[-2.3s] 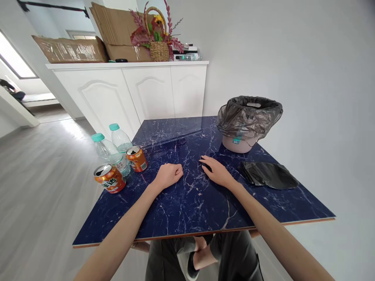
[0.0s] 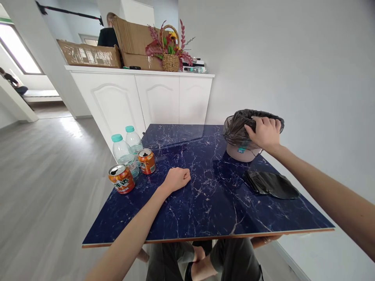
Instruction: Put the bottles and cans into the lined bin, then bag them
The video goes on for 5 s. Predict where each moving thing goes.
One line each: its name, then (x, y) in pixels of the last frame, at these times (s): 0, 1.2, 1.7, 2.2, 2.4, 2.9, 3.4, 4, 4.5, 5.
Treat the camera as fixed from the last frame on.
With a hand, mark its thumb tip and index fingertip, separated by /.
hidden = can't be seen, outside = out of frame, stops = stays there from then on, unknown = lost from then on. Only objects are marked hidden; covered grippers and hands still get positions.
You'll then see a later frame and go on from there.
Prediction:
mauve plastic bin: (247, 142) (215, 165) stops
black bin liner bag: (250, 129) (215, 163) stops
clear bottle with teal cap: (125, 156) (125, 156) (125, 156) (125, 156) (125, 156) (125, 156) (125, 156) (125, 156) (110, 126) (208, 108)
right hand: (247, 125)/(253, 119) (255, 173)/(257, 158) (244, 194)/(244, 200) (246, 197)/(243, 201) stops

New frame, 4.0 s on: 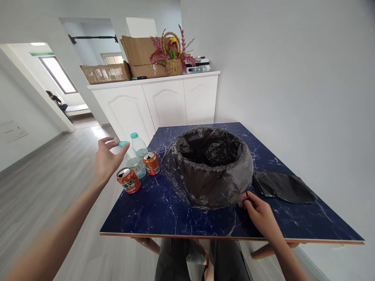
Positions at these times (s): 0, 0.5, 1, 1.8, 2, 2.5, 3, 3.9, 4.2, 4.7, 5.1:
clear bottle with teal cap: (132, 160) (112, 137) (185, 117) (194, 153) hidden hidden hidden hidden hidden hidden hidden
clear bottle with teal cap: (140, 148) (140, 148) (140, 148) (140, 148) (140, 148) (140, 148) (143, 147) (172, 101) (206, 147) (204, 150) (194, 153)
left hand: (130, 144)/(117, 141) (113, 130)/(83, 119) (181, 106)/(147, 73) (195, 149)/(198, 133) (181, 121)/(182, 115) (146, 140)/(141, 133) (142, 139)/(142, 132) (158, 98)/(145, 79) (212, 151)/(218, 134) (207, 153)/(212, 141) (198, 148)/(205, 140)

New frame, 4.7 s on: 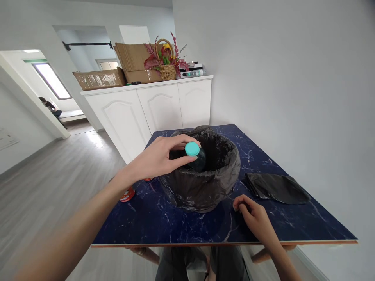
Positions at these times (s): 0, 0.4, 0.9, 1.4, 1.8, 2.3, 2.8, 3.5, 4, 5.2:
clear bottle with teal cap: (196, 156) (186, 160) stops
orange soda can: (148, 179) (148, 179) (148, 179) (148, 169) (162, 122) (215, 166) stops
orange soda can: (127, 193) (127, 193) (127, 193) (127, 193) (127, 193) (127, 193) (127, 193) (119, 160) (213, 149) (210, 150)
left hand: (197, 159)/(203, 148) (188, 156)/(195, 147) (140, 128)/(144, 126) (152, 167)/(150, 156) (161, 129)/(150, 101) (168, 130)/(176, 104) (132, 170)/(118, 149) (114, 151)/(113, 150) (221, 143)/(220, 132) (166, 140)/(169, 143)
right hand: (239, 205)/(235, 209) (239, 205)/(235, 209) (240, 205)/(235, 209) (239, 205)/(235, 209) (239, 205)/(235, 209) (239, 205)/(234, 209) (238, 205)/(234, 209) (239, 206)/(235, 210) (240, 204)/(235, 207) (244, 152)/(242, 154)

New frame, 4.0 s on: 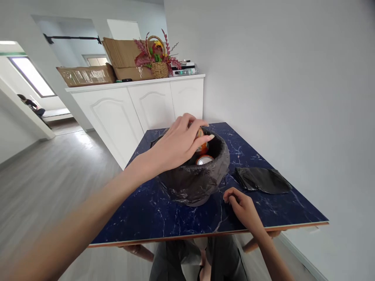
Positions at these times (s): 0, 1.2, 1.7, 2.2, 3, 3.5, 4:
black bin liner bag: (194, 171) (186, 163) (198, 139) (196, 133) (184, 154) (189, 150) (189, 136)
left hand: (208, 138)/(208, 128) (157, 137)/(161, 141) (145, 117)/(129, 124) (123, 115)/(113, 116) (147, 163)/(155, 161) (159, 132)/(160, 130) (140, 106)/(143, 102)
right hand: (230, 197)/(225, 200) (231, 147)/(229, 149) (263, 113)/(281, 107) (286, 126)/(302, 124) (228, 190)/(224, 176) (224, 135)/(219, 134) (233, 100)/(237, 97)

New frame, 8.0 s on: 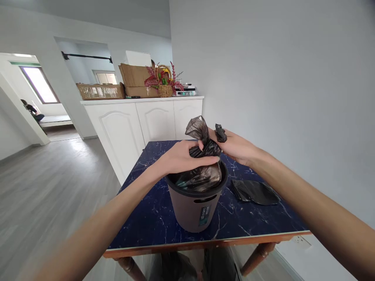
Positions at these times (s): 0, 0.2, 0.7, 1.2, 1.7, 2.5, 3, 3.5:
black bin liner bag: (200, 165) (201, 164) (203, 165) (201, 167) (199, 167) (195, 169) (188, 171) (185, 172)
left hand: (215, 161)/(201, 159) (208, 156)/(205, 160) (204, 158)/(214, 155) (200, 156)/(201, 158) (204, 138)/(209, 154) (189, 135)/(189, 145) (187, 135)/(191, 144) (178, 142)/(185, 149)
right hand: (197, 134)/(199, 144) (201, 134)/(209, 148) (210, 142)/(216, 158) (210, 152)/(214, 146) (214, 146)/(212, 149) (215, 170)/(220, 169) (211, 170)/(209, 158) (190, 168)/(191, 170)

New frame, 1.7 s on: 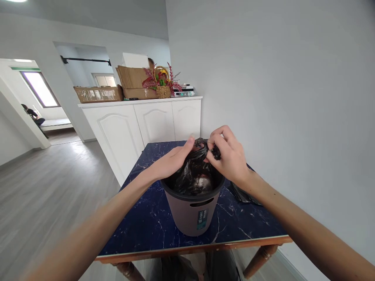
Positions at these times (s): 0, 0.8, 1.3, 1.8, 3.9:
black bin liner bag: (195, 169) (190, 172) (183, 174) (181, 175) (235, 159)
left hand: (199, 140)/(205, 156) (185, 136)/(185, 146) (182, 137)/(187, 146) (172, 145)/(180, 151) (148, 194)/(147, 201)
right hand: (210, 148)/(208, 150) (211, 173)/(216, 172) (208, 172)/(205, 160) (187, 171)/(188, 173) (232, 151)/(233, 151)

